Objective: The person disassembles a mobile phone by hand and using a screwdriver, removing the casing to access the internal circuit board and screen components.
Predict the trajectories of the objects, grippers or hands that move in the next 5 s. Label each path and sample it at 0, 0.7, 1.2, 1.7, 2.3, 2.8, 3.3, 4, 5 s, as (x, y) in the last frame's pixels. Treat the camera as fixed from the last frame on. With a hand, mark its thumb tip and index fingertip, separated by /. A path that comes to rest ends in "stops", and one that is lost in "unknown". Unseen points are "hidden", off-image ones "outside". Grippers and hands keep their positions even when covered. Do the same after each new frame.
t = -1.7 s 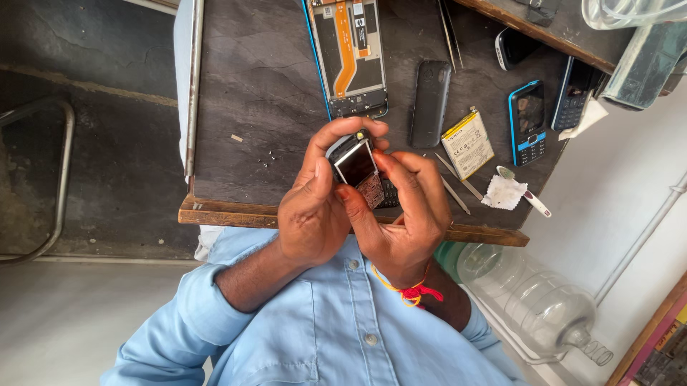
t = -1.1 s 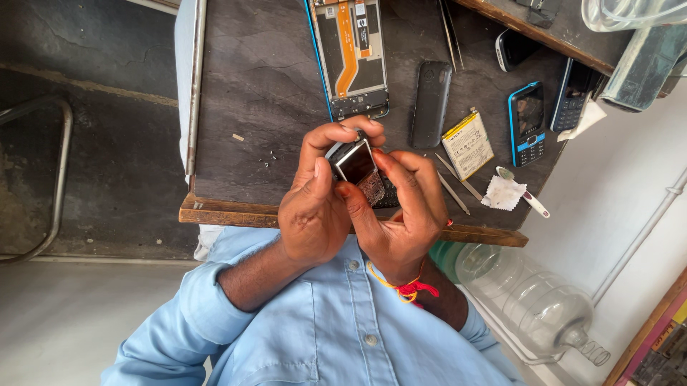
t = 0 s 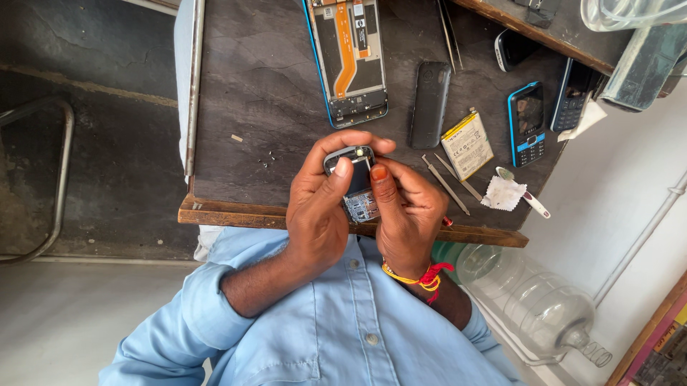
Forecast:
opened feature phone with exposed screen and circuit board: (355, 183) (357, 187) (358, 180) (346, 172) (345, 159) (341, 164) (350, 180) (458, 300) (468, 365)
left hand: (339, 161)/(364, 139) (348, 155)/(368, 142) (355, 154)/(369, 127) (340, 149)/(348, 117) (344, 143)/(341, 100) (346, 145)/(321, 95) (328, 160)/(324, 103) (450, 244)/(436, 137) (438, 328)/(454, 204)
right hand: (378, 173)/(371, 160) (376, 160)/(367, 169) (370, 175)/(370, 151) (372, 179)/(368, 155) (362, 201)/(358, 178) (375, 208)/(368, 161) (387, 232)/(391, 188) outside outside

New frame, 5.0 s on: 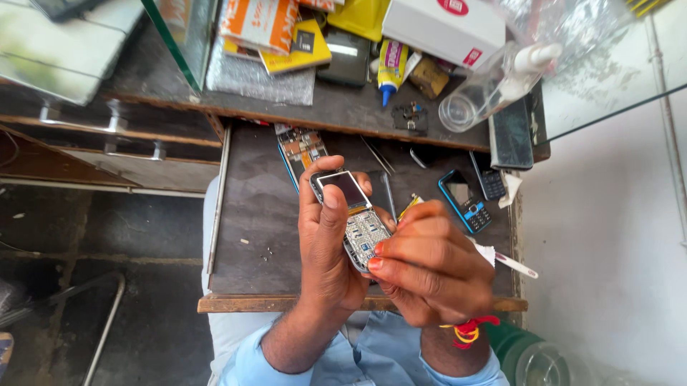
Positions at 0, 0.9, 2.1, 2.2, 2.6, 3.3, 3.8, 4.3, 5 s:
opened feature phone with exposed screen and circuit board: (354, 218) (332, 202) (353, 193) (351, 194) (344, 190) (349, 195) (351, 195) (353, 196) (359, 201)
left hand: (324, 191)/(336, 162) (318, 181)/(309, 153) (355, 184)/(335, 156) (353, 184)/(334, 156) (336, 183)/(322, 154) (340, 186)/(324, 154) (344, 184)/(328, 155) (343, 181)/(329, 156) (359, 188)/(332, 159)
right hand: (368, 278)/(380, 263) (386, 247)/(397, 230) (379, 241)/(387, 193) (379, 239)/(384, 191) (391, 233)/(398, 222) (372, 250)/(381, 240) (370, 244)/(380, 241) (372, 243)/(389, 242) (383, 246)/(391, 245)

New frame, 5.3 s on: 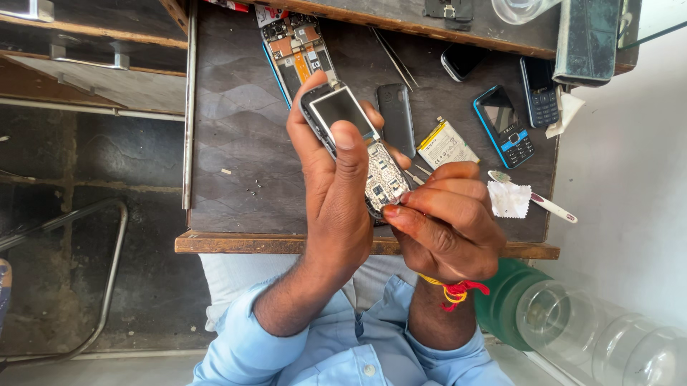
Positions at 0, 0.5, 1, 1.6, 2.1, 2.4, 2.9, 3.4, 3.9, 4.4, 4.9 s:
opened feature phone with exposed screen and circuit board: (357, 147) (356, 143) (359, 145) (346, 145) (340, 144) (344, 145) (357, 150) (362, 152) (351, 153) (336, 153) (346, 155)
left hand: (335, 132)/(322, 79) (317, 144)/(319, 72) (348, 161)/(320, 84) (346, 159)/(300, 86) (324, 166)/(294, 84) (320, 163)/(302, 83) (317, 147)/(331, 82) (342, 168)/(331, 89) (333, 178)/(312, 92) (320, 187)/(288, 98) (317, 179)/(305, 99)
right hand: (381, 208)/(394, 213) (374, 232)/(388, 220) (382, 227)/(394, 210) (375, 218)/(389, 197) (366, 231)/(381, 206) (367, 230)/(385, 212) (382, 231)/(394, 214) (388, 232)/(401, 215) (378, 247)/(392, 218) (373, 227)/(379, 226) (378, 238)/(394, 228)

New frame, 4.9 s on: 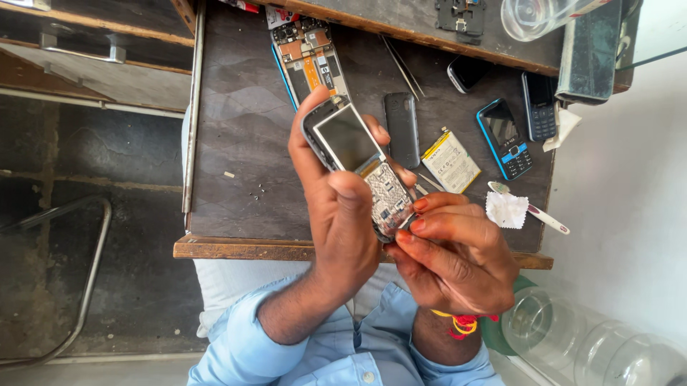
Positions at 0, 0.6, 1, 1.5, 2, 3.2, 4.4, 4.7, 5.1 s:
left hand: (338, 189)/(318, 103) (364, 198)/(319, 105) (367, 195)/(318, 104) (377, 204)/(319, 107) (367, 188)/(312, 114) (370, 182)/(315, 114) (368, 195)/(317, 122) (375, 187)/(321, 126) (357, 199)/(328, 120)
right hand: (389, 248)/(406, 238) (394, 238)/(413, 221) (387, 235)/(411, 222) (389, 252)/(412, 224) (394, 230)/(412, 213) (395, 230)/(416, 212) (400, 224)/(403, 230) (407, 227)/(409, 233) (398, 241)/(410, 235)

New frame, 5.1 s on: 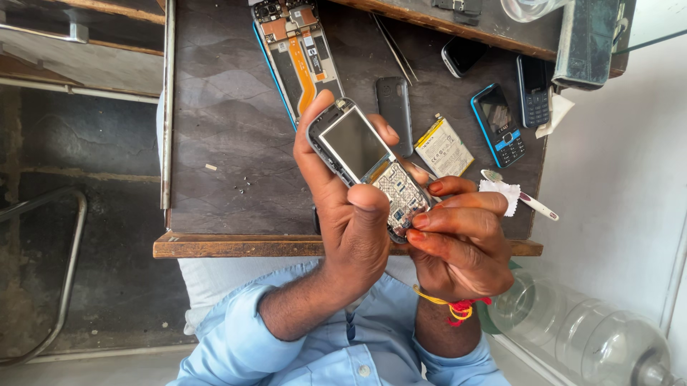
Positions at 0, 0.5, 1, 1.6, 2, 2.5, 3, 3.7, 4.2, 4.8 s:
opened feature phone with exposed screen and circuit board: (370, 168) (376, 153) (387, 140) (374, 154) (379, 158) (387, 162) (385, 171) (387, 185) (385, 184) (340, 172)
left hand: (360, 203)/(323, 111) (334, 160)/(348, 84) (378, 148)/(382, 94) (392, 147)/(386, 102) (390, 150)/(385, 107) (386, 159)/(397, 119) (361, 178)/(389, 143) (363, 176)/(405, 166) (362, 177)/(400, 170) (271, 141)/(332, 121)
right hand: (399, 239)/(412, 234) (419, 222)/(436, 198) (397, 205)/(413, 152) (374, 178)/(376, 142) (382, 177)/(376, 144) (379, 186)/(392, 147) (368, 195)/(403, 161) (367, 207)/(398, 180) (367, 204)/(396, 179) (374, 195)/(368, 168)

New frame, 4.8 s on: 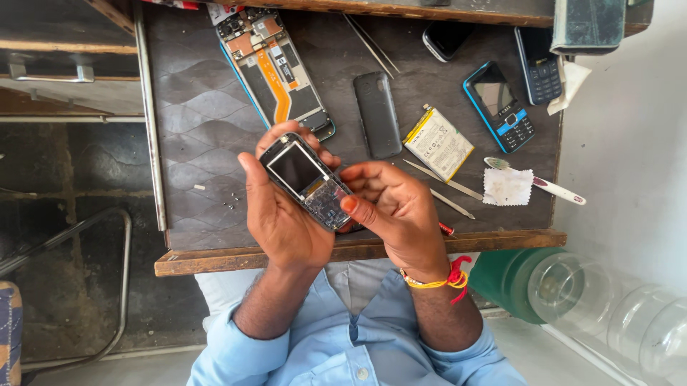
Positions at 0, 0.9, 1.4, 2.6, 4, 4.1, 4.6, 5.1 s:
opened feature phone with exposed screen and circuit board: (308, 182) (299, 171) (299, 173) (311, 177) (297, 167) (299, 167) (302, 165) (295, 164)
left hand: (233, 159)/(293, 133) (279, 149)/(260, 133) (275, 149)/(259, 134) (339, 185)/(275, 136) (326, 175)/(254, 127) (325, 175)/(256, 125) (328, 176)/(268, 124) (324, 173)/(259, 126)
right hand: (346, 202)/(342, 173) (338, 214)/(341, 170) (354, 206)/(340, 171) (369, 207)/(359, 185) (341, 214)/(345, 207) (339, 215)/(345, 207) (332, 215)/(347, 204) (329, 222)/(344, 205)

